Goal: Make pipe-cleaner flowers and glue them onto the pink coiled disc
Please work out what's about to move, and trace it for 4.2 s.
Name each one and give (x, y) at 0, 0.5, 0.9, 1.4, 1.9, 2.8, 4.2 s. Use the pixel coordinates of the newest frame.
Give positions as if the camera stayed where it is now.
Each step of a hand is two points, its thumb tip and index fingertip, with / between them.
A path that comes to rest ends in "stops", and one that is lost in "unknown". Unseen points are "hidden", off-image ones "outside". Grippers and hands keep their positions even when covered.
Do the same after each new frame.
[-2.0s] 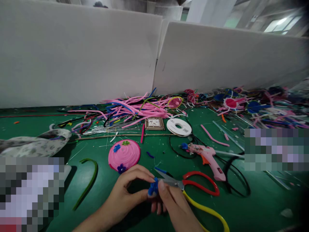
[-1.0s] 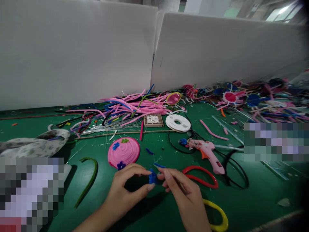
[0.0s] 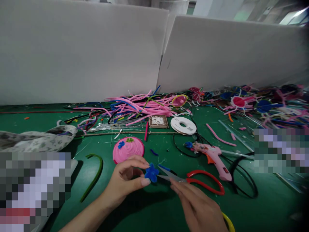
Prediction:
blue pipe-cleaner flower: (152, 173) (146, 170) (148, 169) (152, 170) (152, 166) (150, 164) (151, 160)
left hand: (149, 182)/(147, 169) (142, 169)/(143, 164) (145, 170)/(145, 164) (151, 178)/(148, 166) (152, 175)/(150, 165) (150, 171)/(145, 167) (148, 165)/(151, 156)
right hand: (178, 190)/(168, 180) (166, 141)/(162, 143) (160, 147)/(159, 135) (165, 141)/(160, 137) (154, 159)/(149, 156) (151, 171)/(146, 159) (153, 156)/(150, 157)

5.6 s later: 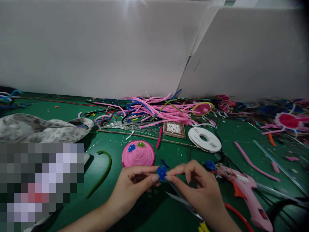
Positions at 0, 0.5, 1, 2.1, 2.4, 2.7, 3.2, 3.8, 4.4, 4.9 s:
left hand: (158, 177)/(160, 169) (159, 176)/(159, 167) (157, 176)/(158, 164) (161, 185)/(160, 165) (158, 180)/(158, 167) (158, 181)/(158, 165) (159, 182)/(161, 167) (158, 176)/(154, 175) (158, 179)/(152, 172) (159, 182)/(153, 174)
right hand: (170, 175)/(188, 183) (169, 172)/(191, 183) (168, 173)/(187, 190) (169, 177)/(181, 197) (167, 178)/(180, 194) (168, 177)/(178, 190) (168, 175)/(179, 188) (169, 176)/(182, 186) (166, 181)/(175, 200) (168, 176)/(165, 170)

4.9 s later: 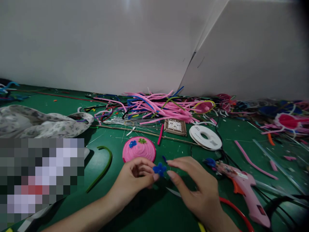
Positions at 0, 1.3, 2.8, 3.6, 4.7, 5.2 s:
left hand: (161, 178)/(154, 170) (159, 175)/(160, 164) (159, 180)/(153, 175) (160, 185)/(159, 169) (158, 179)/(158, 167) (157, 169)/(156, 173)
right hand: (170, 172)/(168, 166) (165, 168)/(164, 175) (162, 173)/(160, 180) (160, 180)/(164, 170) (167, 169)/(170, 168) (169, 161)/(164, 161)

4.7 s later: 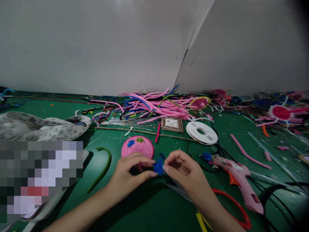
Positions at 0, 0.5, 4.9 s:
blue pipe-cleaner flower: (159, 167) (156, 162) (161, 185)
left hand: (156, 175)/(155, 164) (154, 166)/(153, 170) (168, 196)/(167, 178)
right hand: (164, 165)/(167, 164) (165, 157)/(161, 158) (227, 177)/(234, 171)

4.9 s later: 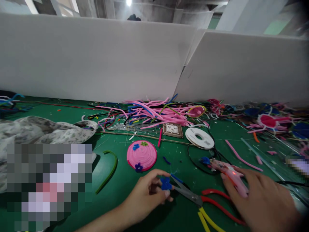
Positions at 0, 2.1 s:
left hand: (172, 193)/(171, 178) (168, 212)/(172, 209)
right hand: (223, 176)/(228, 172) (170, 171)/(165, 173)

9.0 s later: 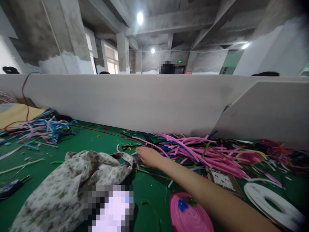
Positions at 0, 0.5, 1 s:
short white pipe cleaner: (118, 148) (156, 134) (202, 201)
right hand: (137, 158)/(136, 153) (151, 142)/(151, 137) (207, 203)/(199, 197)

